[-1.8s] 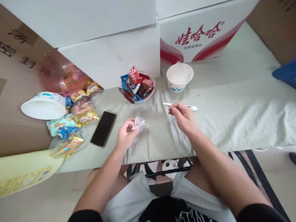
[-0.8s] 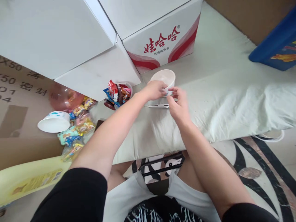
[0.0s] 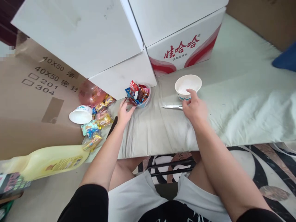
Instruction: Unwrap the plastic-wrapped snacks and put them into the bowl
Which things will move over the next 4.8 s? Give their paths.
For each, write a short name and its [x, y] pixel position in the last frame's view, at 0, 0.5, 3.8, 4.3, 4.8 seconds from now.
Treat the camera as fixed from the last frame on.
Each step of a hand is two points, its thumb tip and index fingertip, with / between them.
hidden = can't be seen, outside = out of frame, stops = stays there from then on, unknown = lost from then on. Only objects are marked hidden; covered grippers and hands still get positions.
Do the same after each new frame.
white paper bowl with teal print: [188, 86] [214, 80] hidden hidden hidden
clear bowl of red and blue snacks: [138, 94] [159, 90] hidden hidden hidden
white paper bowl with teal print: [81, 115] [81, 115] [99, 112] [114, 110] [134, 108]
pink scalloped plastic bowl: [92, 95] [92, 95] [92, 94] [118, 94] [151, 95]
left hand: [135, 107]/[132, 105] [152, 101]/[148, 101] [124, 126]/[125, 129] [127, 128]/[130, 129] [138, 129]/[142, 131]
right hand: [185, 103]/[185, 93] [213, 90]/[210, 91] [100, 111]/[102, 110] unknown

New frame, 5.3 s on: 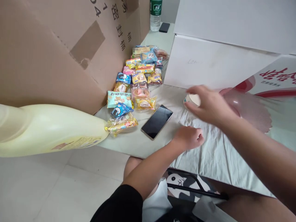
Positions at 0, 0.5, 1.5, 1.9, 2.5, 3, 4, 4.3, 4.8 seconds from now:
yellow snack packet: [145, 104] [171, 97] [226, 131] [214, 132] [205, 117] [203, 123] [202, 126] [208, 134] [211, 138]
large clear plastic wrap sheet: [145, 104] [171, 97] [226, 133] [214, 135] [205, 117] [203, 122] [202, 126] [208, 134] [210, 135]
slim white utility knife: [240, 132] [240, 132] [240, 132] [240, 132] [227, 133] [226, 135] [237, 133] [241, 133] [241, 133]
right hand: [185, 102]/[184, 92] [170, 107]/[168, 95] [238, 137]/[236, 130] [231, 139]/[225, 134] [234, 136]/[231, 133] [232, 140]/[227, 133] [224, 138]/[218, 133] [214, 144]/[215, 131] [216, 142]/[213, 135]

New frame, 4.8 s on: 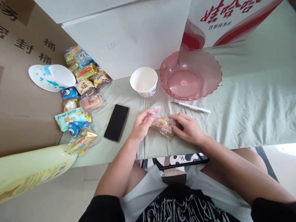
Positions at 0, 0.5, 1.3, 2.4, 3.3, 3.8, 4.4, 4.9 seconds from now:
yellow snack packet: [164, 125] [161, 118] [162, 118] [160, 119] [166, 118] [174, 118] [169, 123] [172, 124]
large clear plastic wrap sheet: [162, 121] [158, 117] [166, 115] [164, 115] [157, 115] [161, 118] [158, 135] [162, 143]
left hand: [154, 114]/[154, 117] [132, 109]/[130, 109] [156, 123]/[155, 112] [150, 117]/[151, 114] [134, 112]/[132, 113] [140, 112]/[133, 107] [158, 162]/[156, 162] [162, 125]/[160, 119]
right hand: [172, 125]/[167, 119] [195, 118]/[198, 120] [185, 116]/[182, 117] [181, 117]/[180, 112] [195, 110]/[194, 110] [205, 106]/[204, 104] [180, 129]/[169, 128] [175, 137]/[175, 140]

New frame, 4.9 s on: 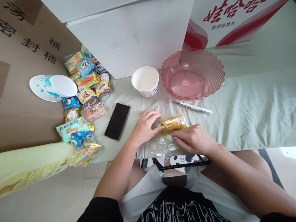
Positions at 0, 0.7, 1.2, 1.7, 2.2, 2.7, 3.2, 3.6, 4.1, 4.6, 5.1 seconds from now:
yellow snack packet: [173, 124] [190, 123] [197, 82] stops
large clear plastic wrap sheet: [162, 142] [159, 140] [162, 143] [161, 126] [162, 124] [165, 125] [162, 124] [165, 123] [165, 123] [163, 118] [160, 120]
left hand: [163, 125]/[160, 118] [152, 113]/[150, 121] [160, 132]/[149, 132] [139, 118]/[141, 119] [149, 113]/[146, 113] [157, 119]/[151, 109] [141, 108]/[135, 105] [147, 115]/[141, 107] [145, 110]/[143, 114] [140, 106]/[136, 117] [129, 104]/[132, 115]
right hand: [176, 137]/[175, 139] [184, 127]/[190, 116] [186, 123]/[186, 109] [189, 118]/[177, 105] [179, 119]/[176, 112] [179, 121]/[175, 120] [177, 120]/[176, 116] [182, 116]/[182, 114] [187, 112]/[185, 113] [189, 117]/[195, 101] [181, 120]/[177, 119]

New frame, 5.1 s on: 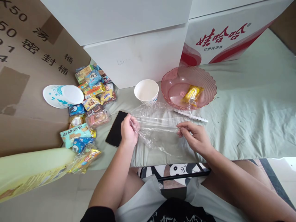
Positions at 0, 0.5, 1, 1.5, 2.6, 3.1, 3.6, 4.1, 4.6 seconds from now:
large clear plastic wrap sheet: [160, 128] [163, 127] [163, 127] [161, 128] [161, 133] [158, 139] [157, 153] [155, 148] [157, 145]
left hand: [132, 112]/[134, 123] [144, 118]/[137, 111] [147, 121]/[145, 116] [142, 117]/[143, 121] [142, 125]/[141, 129] [143, 121]/[141, 124] [152, 127]/[148, 129] [147, 123]/[144, 125] [147, 123]/[145, 126]
right hand: [179, 128]/[176, 128] [184, 125]/[182, 122] [184, 126]/[182, 122] [182, 127]/[178, 124] [183, 130]/[183, 123] [180, 131]/[176, 130] [172, 140]/[168, 138] [170, 141]/[166, 140] [172, 138]/[170, 140]

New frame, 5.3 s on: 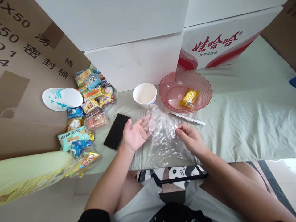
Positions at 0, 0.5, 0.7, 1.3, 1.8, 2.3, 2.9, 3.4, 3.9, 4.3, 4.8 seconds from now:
large clear plastic wrap sheet: [164, 137] [164, 138] [163, 134] [162, 129] [161, 129] [163, 129] [161, 128] [162, 130] [160, 133] [162, 133] [166, 135]
left hand: [132, 117]/[147, 116] [159, 133]/[157, 133] [150, 127]/[153, 127] [154, 128]/[146, 123] [150, 127]/[152, 127] [156, 130]/[156, 126] [154, 126]/[154, 125] [152, 128]/[152, 131] [148, 128]/[150, 126] [156, 129]/[157, 130] [149, 129]/[149, 137]
right hand: [172, 133]/[173, 138] [174, 129]/[174, 132] [176, 128]/[176, 130] [176, 129]/[179, 121] [175, 133]/[172, 134] [174, 134]/[170, 136] [173, 132]/[169, 127] [174, 131]/[177, 134] [168, 136]/[168, 137] [170, 132]/[172, 133] [183, 128]/[177, 136]

